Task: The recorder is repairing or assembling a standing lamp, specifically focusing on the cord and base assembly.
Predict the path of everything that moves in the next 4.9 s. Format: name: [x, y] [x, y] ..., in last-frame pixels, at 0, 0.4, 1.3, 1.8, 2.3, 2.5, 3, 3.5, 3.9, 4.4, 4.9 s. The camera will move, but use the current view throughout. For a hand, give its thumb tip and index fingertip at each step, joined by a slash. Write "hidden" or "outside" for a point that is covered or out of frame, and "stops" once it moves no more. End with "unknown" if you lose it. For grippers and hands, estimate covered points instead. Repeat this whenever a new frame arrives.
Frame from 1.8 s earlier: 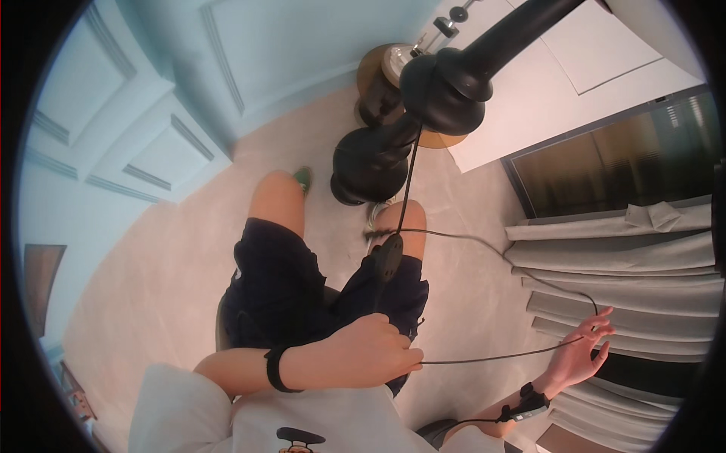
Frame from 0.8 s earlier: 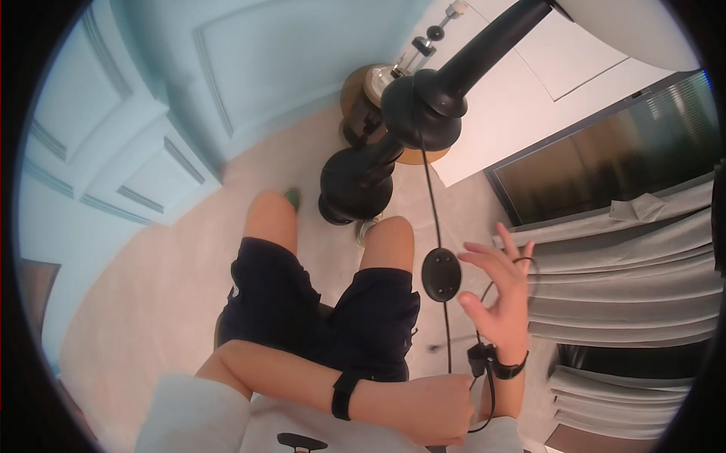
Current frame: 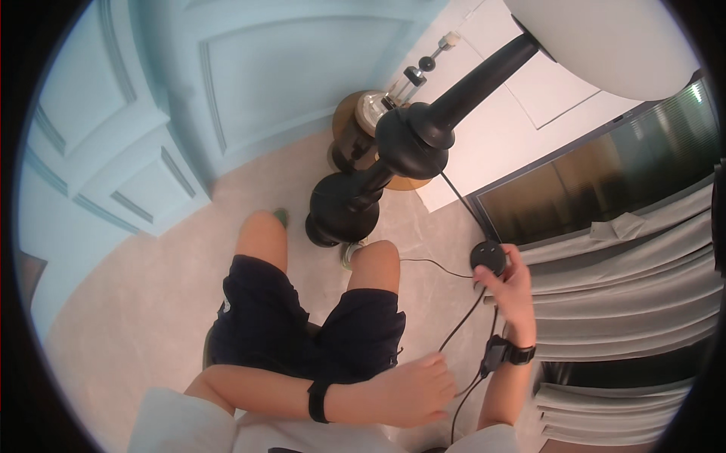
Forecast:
black lamp power cord with inline switch: [476, 301] [520, 200] [441, 73] [405, 99] [481, 166] [486, 175] [469, 165] [332, 137] [352, 193] [399, 230] [452, 243]
left hand: [444, 417]/[443, 394] [428, 343]/[446, 313] [440, 78]/[429, 60] [390, 79]/[390, 78] [369, 139]/[362, 133] [364, 154]/[358, 146] [343, 168]/[330, 162] [330, 192]/[309, 193] [323, 239]/[302, 238] [383, 358]/[399, 333] [394, 367]/[402, 351]
right hand: [481, 271]/[491, 256] [523, 207]/[527, 202] [446, 80]/[446, 69] [485, 101]/[490, 105] [526, 213]/[534, 224] [516, 218]/[518, 221] [467, 181]/[465, 175] [437, 156]/[444, 139] [441, 144]/[439, 135] [435, 171]/[448, 156] [489, 295]/[471, 296]

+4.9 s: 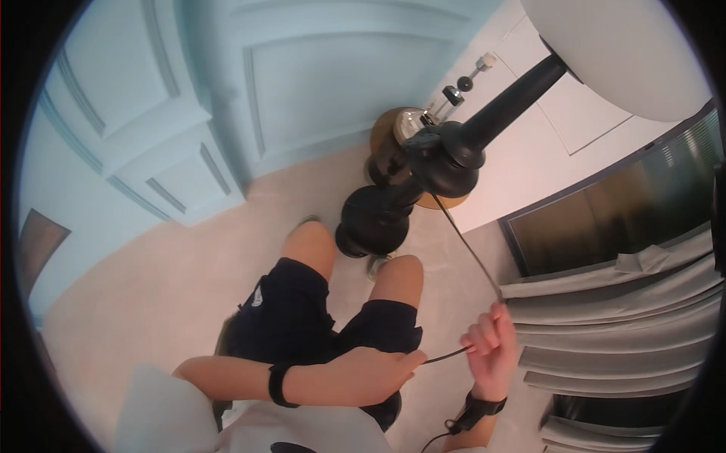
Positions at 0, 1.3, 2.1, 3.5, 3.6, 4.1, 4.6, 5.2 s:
black lamp power cord with inline switch: [479, 263] [544, 279] [539, 318] [418, 282] [408, 276] [549, 312] [572, 276] [537, 241]
left hand: [407, 379]/[417, 364] [423, 169]/[429, 129] [418, 131]/[445, 126] [451, 131]/[442, 148] [439, 128]/[427, 135] [446, 162]/[433, 140] [438, 164]/[428, 129] [438, 192]/[462, 168]
right hand: [510, 317]/[492, 317] [569, 320]/[563, 314] [560, 413]/[552, 376] outside/[427, 446] outside/[420, 444] [618, 374]/[622, 366] [622, 329]/[616, 336] [569, 261]/[568, 265]

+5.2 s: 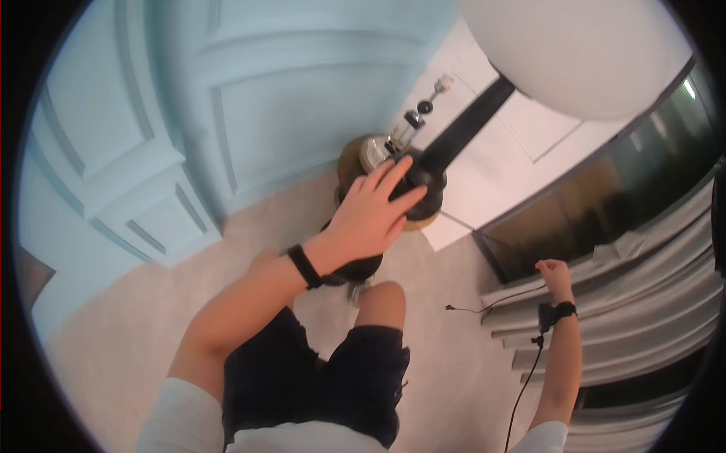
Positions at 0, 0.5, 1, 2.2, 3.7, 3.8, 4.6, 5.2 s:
black lamp power cord with inline switch: [505, 249] [491, 205] [481, 116] [370, 136] [331, 141] [333, 137] [375, 130] [369, 282]
left hand: [400, 217]/[420, 192] [390, 220]/[418, 204] [382, 204]/[410, 182] [355, 133]/[335, 137] [264, 125]/[254, 136] [263, 124]/[253, 134] [324, 113]/[309, 118] [339, 335]/[345, 334]
right hand: [539, 262]/[539, 266] [516, 196]/[521, 199] [489, 86]/[496, 87] [451, 152]/[437, 149] [410, 189]/[435, 160] stops

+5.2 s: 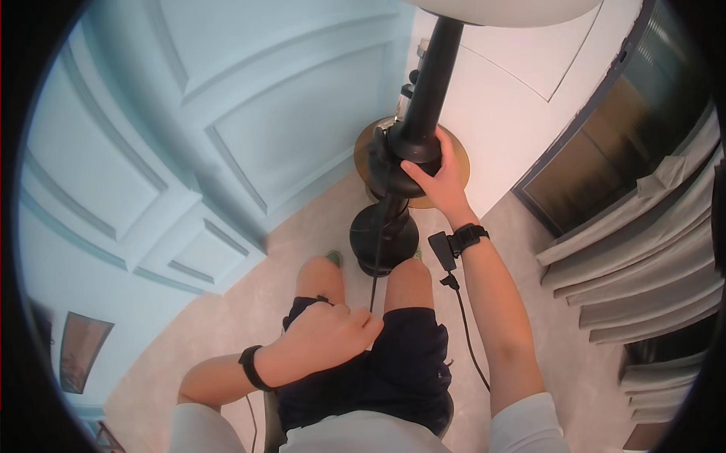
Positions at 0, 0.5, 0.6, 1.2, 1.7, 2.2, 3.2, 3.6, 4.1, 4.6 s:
black lamp power cord with inline switch: [375, 272] [347, 268] [369, 284] [425, 254] [522, 218] [524, 218] [420, 64] [404, 76] [337, 147] [382, 221]
left hand: [353, 328]/[356, 328] [325, 318]/[330, 314] [354, 324]/[357, 320] [420, 335]/[431, 307] [385, 327]/[388, 309] [429, 178]/[419, 144] [374, 114]/[357, 83] [367, 105]/[371, 120] [313, 175]/[326, 197] [375, 259]/[388, 277]
right hand: [404, 164]/[428, 126] [404, 163]/[429, 125] [408, 165]/[433, 127] [428, 292]/[417, 295] [550, 247]/[538, 265] [560, 245]/[553, 270] [440, 61]/[428, 45] [446, 58]/[429, 64] [442, 144]/[441, 113] [440, 137]/[435, 121]

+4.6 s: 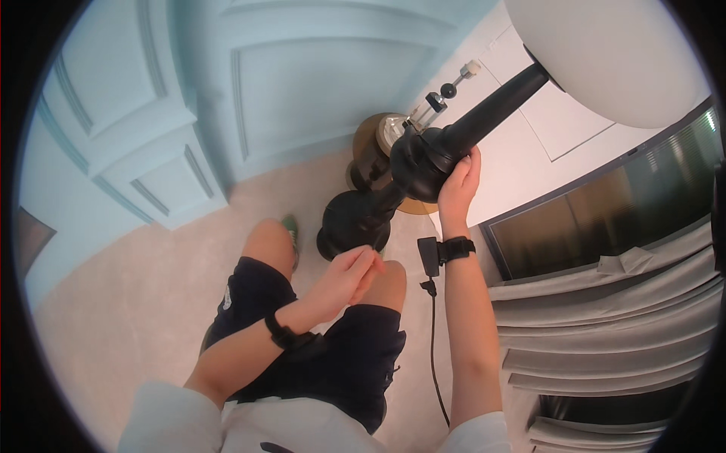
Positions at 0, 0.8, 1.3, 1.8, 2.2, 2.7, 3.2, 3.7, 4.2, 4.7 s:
black lamp power cord with inline switch: [391, 215] [362, 267] [387, 256] [379, 274] [380, 272] [382, 271] [380, 268] stops
left hand: [372, 251]/[379, 272] [344, 306]/[350, 320] [361, 322]/[368, 330] [361, 326]/[373, 331] [362, 326]/[377, 326] [366, 329]/[380, 327] [360, 334]/[375, 331] [362, 330]/[376, 329] [360, 328]/[374, 326] [359, 326]/[372, 325]
right hand: [466, 158]/[465, 141] [441, 143]/[453, 136] stops

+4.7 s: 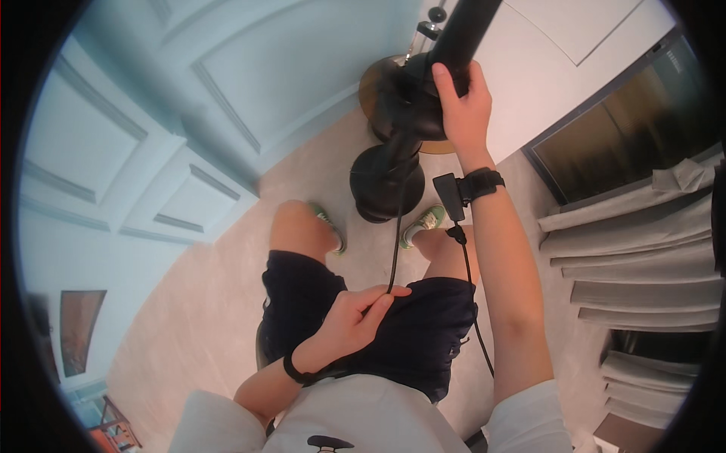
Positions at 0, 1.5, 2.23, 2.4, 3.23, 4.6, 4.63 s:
black lamp power cord with inline switch: [398, 226] [474, 192] [531, 108] [525, 101] [367, 47] [389, 135] [394, 138]
left hand: [390, 295]/[406, 290] [403, 326]/[409, 307] [374, 321]/[377, 301] [367, 320]/[370, 300] [335, 77]/[342, 66] [365, 167]/[375, 162] [373, 175]/[383, 168]
right hand: [433, 70]/[449, 63] [481, 242]/[469, 243] [574, 100]/[576, 95] [544, 54]/[550, 39] [427, 37]/[400, 24] [439, 73]/[452, 53] [437, 74]/[451, 54]

